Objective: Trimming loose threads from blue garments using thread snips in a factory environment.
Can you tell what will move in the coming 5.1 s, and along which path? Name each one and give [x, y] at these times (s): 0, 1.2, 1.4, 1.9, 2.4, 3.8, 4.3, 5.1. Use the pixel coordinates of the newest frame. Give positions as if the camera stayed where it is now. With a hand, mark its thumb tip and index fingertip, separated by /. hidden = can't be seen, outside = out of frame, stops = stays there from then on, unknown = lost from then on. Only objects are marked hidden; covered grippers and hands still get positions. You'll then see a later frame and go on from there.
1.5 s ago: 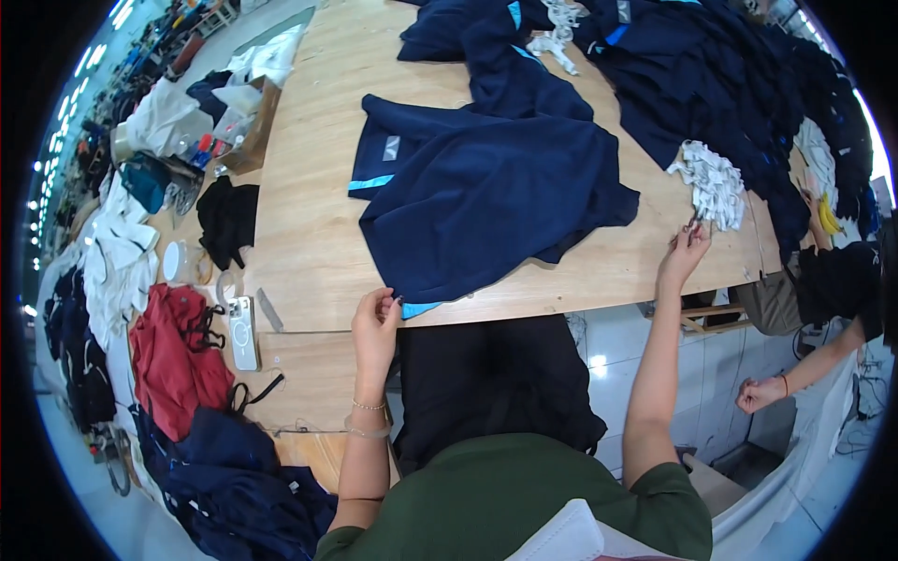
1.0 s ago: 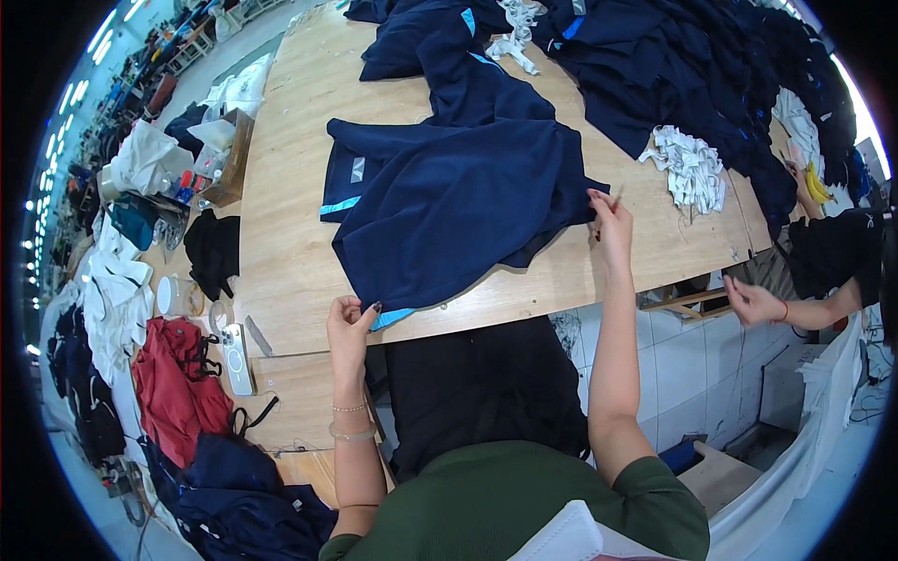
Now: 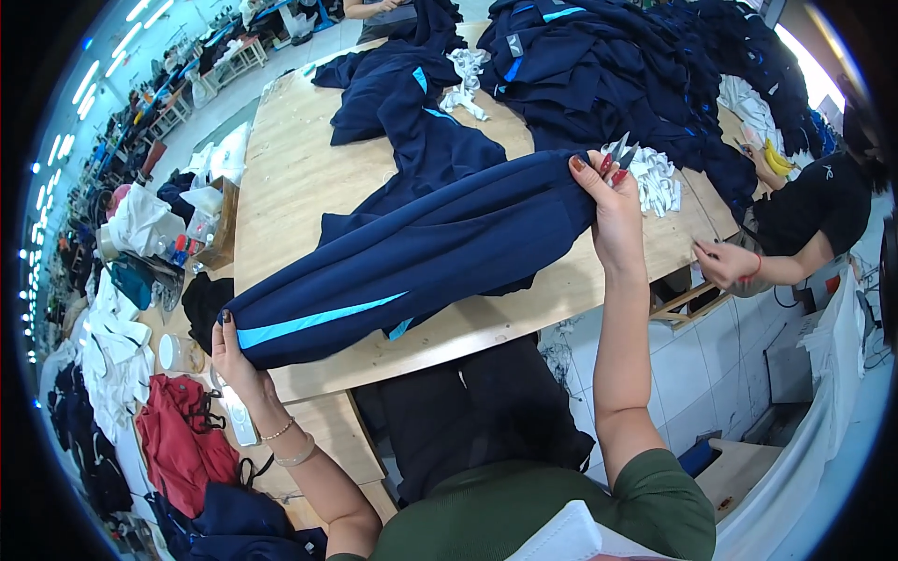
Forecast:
red-handled thread snips: [616, 161] [536, 235] [543, 238] [539, 241] [515, 261] hidden [429, 329] [599, 209]
navy shorts with light blue stripes: [442, 245] [445, 292] [445, 292] [442, 287] [444, 287] [455, 294] [450, 290] [470, 276]
left hand: [225, 317]/[230, 314] [488, 291]/[476, 262] [488, 287]/[475, 261] [481, 275]/[477, 273] [470, 266]/[466, 271] [359, 350]/[355, 344] [388, 350]/[395, 325] [395, 298]/[396, 284]
right hand: [573, 155]/[583, 177] [523, 235]/[508, 240] [528, 230]/[511, 236] [532, 245]/[527, 253] [514, 267]/[517, 257] [529, 281]/[525, 287] [409, 338]/[400, 315] [570, 219]/[572, 217]

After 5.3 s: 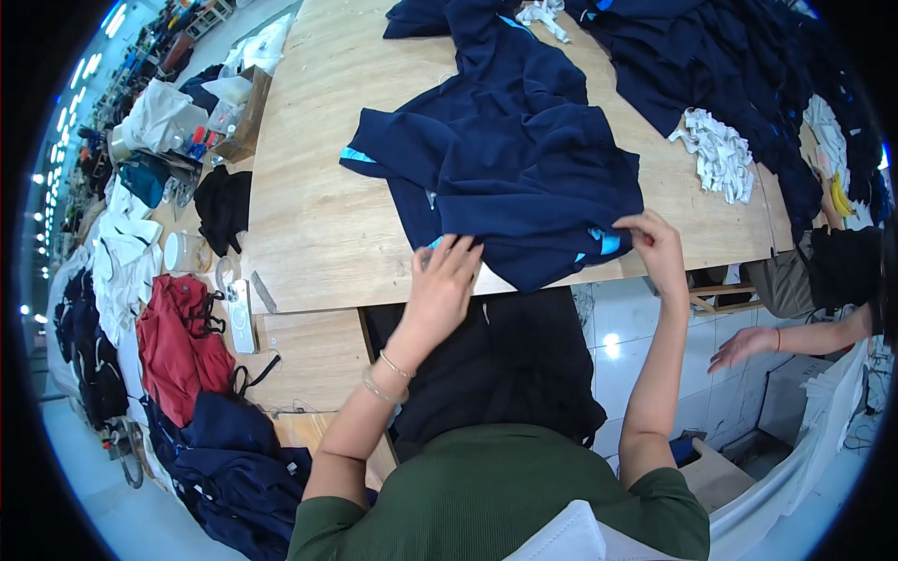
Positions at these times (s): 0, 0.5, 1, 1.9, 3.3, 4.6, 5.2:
red-handled thread snips: [633, 190] [499, 244] [620, 254] [578, 244] [547, 251] [536, 291] [577, 223]
navy shorts with light blue stripes: [522, 208] [521, 193] [515, 189] [508, 199] [506, 195] [510, 199] [513, 200]
left hand: [464, 275]/[480, 246] [464, 269]/[477, 251] [462, 237]/[480, 222] [479, 252]/[460, 220] [482, 256]/[460, 218] [441, 269]/[438, 236] [487, 259]/[494, 245]
right hand: [633, 237]/[624, 218] [498, 249]/[499, 231] [582, 231]/[588, 222] [566, 259]/[579, 234] [534, 265]/[551, 243] [505, 281]/[518, 239] [535, 224]/[522, 230]

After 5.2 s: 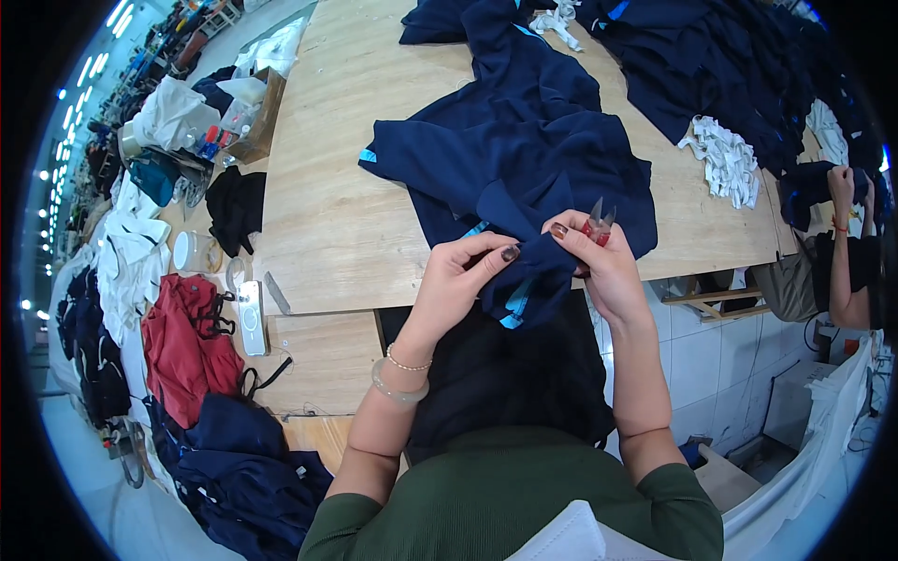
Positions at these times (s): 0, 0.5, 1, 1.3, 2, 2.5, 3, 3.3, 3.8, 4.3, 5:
red-handled thread snips: [598, 226] [608, 240] [610, 253] [563, 267] [582, 250] [574, 250] [554, 209] [589, 138] [565, 146] [568, 226] [573, 222]
left hand: [510, 260]/[516, 247] [515, 248]/[528, 246] [503, 248]/[522, 242] [516, 249]/[533, 245] [512, 240]/[531, 245] [518, 249]/[533, 244] [492, 253]/[502, 236] [456, 241]/[466, 230] [507, 230]/[521, 226] [487, 215]/[513, 215] [490, 224]/[513, 218]
right hand: [558, 227]/[545, 232] [566, 230]/[564, 217] [562, 249]/[569, 248] [552, 250]/[551, 239] [573, 258]/[586, 241] [564, 255]/[579, 241] [523, 229]/[529, 225] [558, 142]/[561, 160] [541, 157]/[537, 168] [556, 238]/[578, 218] [555, 232]/[577, 222]

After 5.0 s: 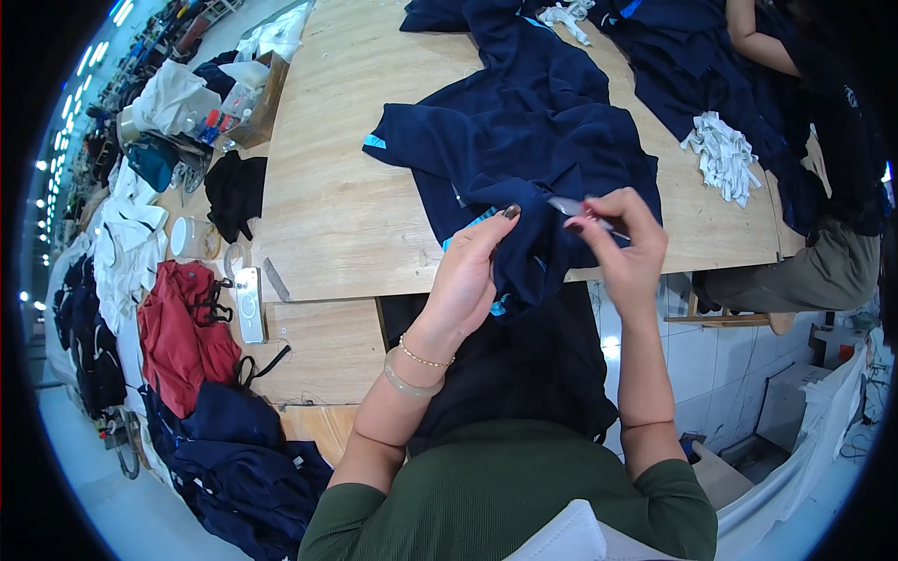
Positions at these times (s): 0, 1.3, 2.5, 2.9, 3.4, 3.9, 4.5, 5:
red-handled thread snips: [584, 213] [584, 210] [615, 184] [645, 219] [645, 227] [720, 208] [692, 177] [661, 178]
navy shorts with light blue stripes: [543, 194] [540, 193] [540, 199] [557, 203] [558, 204] [562, 193] [533, 197] [529, 198]
left hand: [500, 212]/[522, 207] [503, 216]/[526, 209] [478, 204]/[501, 203] [601, 298]/[603, 237] [409, 175]/[406, 167] [282, 137]/[295, 140] [368, 150]/[377, 155] [380, 151]/[386, 153]
right hand: [565, 223]/[587, 213] [575, 214]/[589, 199] [591, 198]/[593, 185] [621, 213]/[608, 209] [624, 228]/[617, 224] [693, 194]/[687, 194] [665, 168]/[658, 168] [645, 174]/[644, 176]

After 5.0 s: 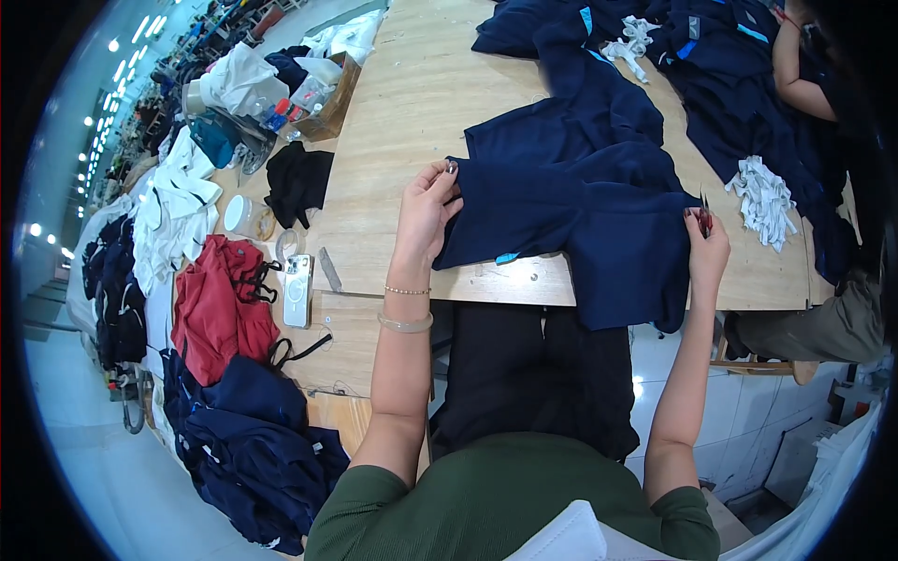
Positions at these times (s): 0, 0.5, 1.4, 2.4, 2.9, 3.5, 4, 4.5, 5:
red-handled thread snips: [704, 217] [610, 237] [606, 261] [611, 242] [616, 229] [640, 230] [618, 227] [643, 212] [571, 233]
navy shorts with light blue stripes: [584, 224] [600, 202] [607, 196] [607, 202] [606, 201] [600, 205] [602, 200] [601, 205] [604, 228]
left hand: [452, 163]/[457, 165] [505, 181]/[505, 183] [529, 202]/[531, 203] [519, 211]/[522, 207] [520, 213]/[525, 210] [517, 208]/[524, 209] [520, 214]/[527, 204] [519, 210]/[524, 210] [408, 229]/[410, 184]
right hand: [691, 212]/[689, 214] [572, 222]/[574, 205] [583, 222]/[591, 210] [599, 247]/[602, 243] [606, 240]/[602, 234] [631, 232]/[633, 221] [603, 235]/[626, 215] [627, 218]/[642, 205] [562, 253]/[545, 220]

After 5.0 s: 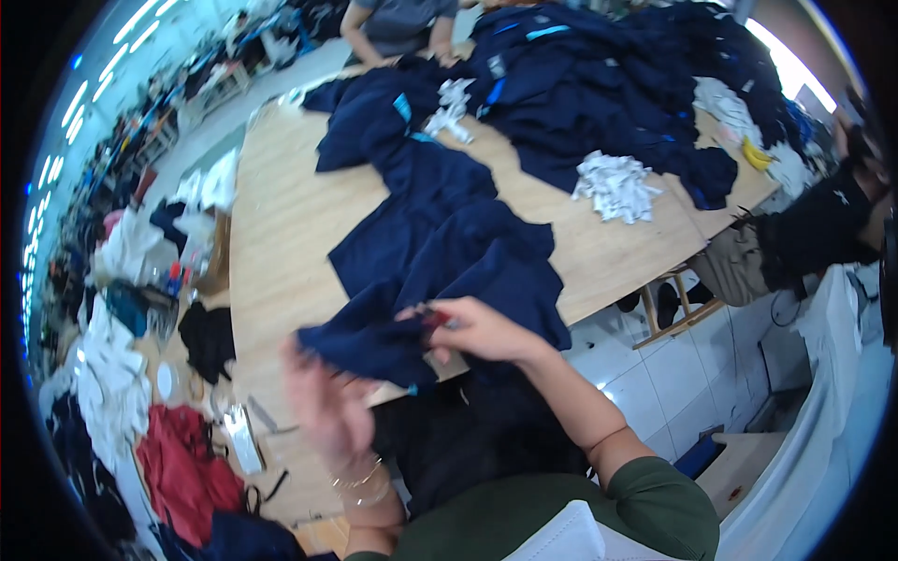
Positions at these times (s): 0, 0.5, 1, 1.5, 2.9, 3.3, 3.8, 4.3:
red-handled thread snips: [432, 317] [492, 94] outside hidden hidden [523, 134] outside [540, 64]
navy shorts with light blue stripes: [456, 302] [446, 469] outside outside hidden hidden hidden hidden
navy shorts with light blue stripes: [421, 210] [421, 210] [421, 210] [421, 210] [421, 210] [438, 217] [568, 238] [500, 289]
left hand: [298, 367]/[289, 328] [261, 365]/[252, 323] [357, 355]/[369, 341] outside [560, 503]/[559, 528] [442, 306]/[468, 300] [454, 83]/[494, 83] [514, 233]/[490, 191]
right hand: [432, 336]/[408, 316] [473, 112]/[462, 109] outside [482, 283]/[477, 275] [508, 247]/[506, 243] [500, 148]/[503, 148] [507, 7]/[529, 19] [494, 113]/[498, 114]

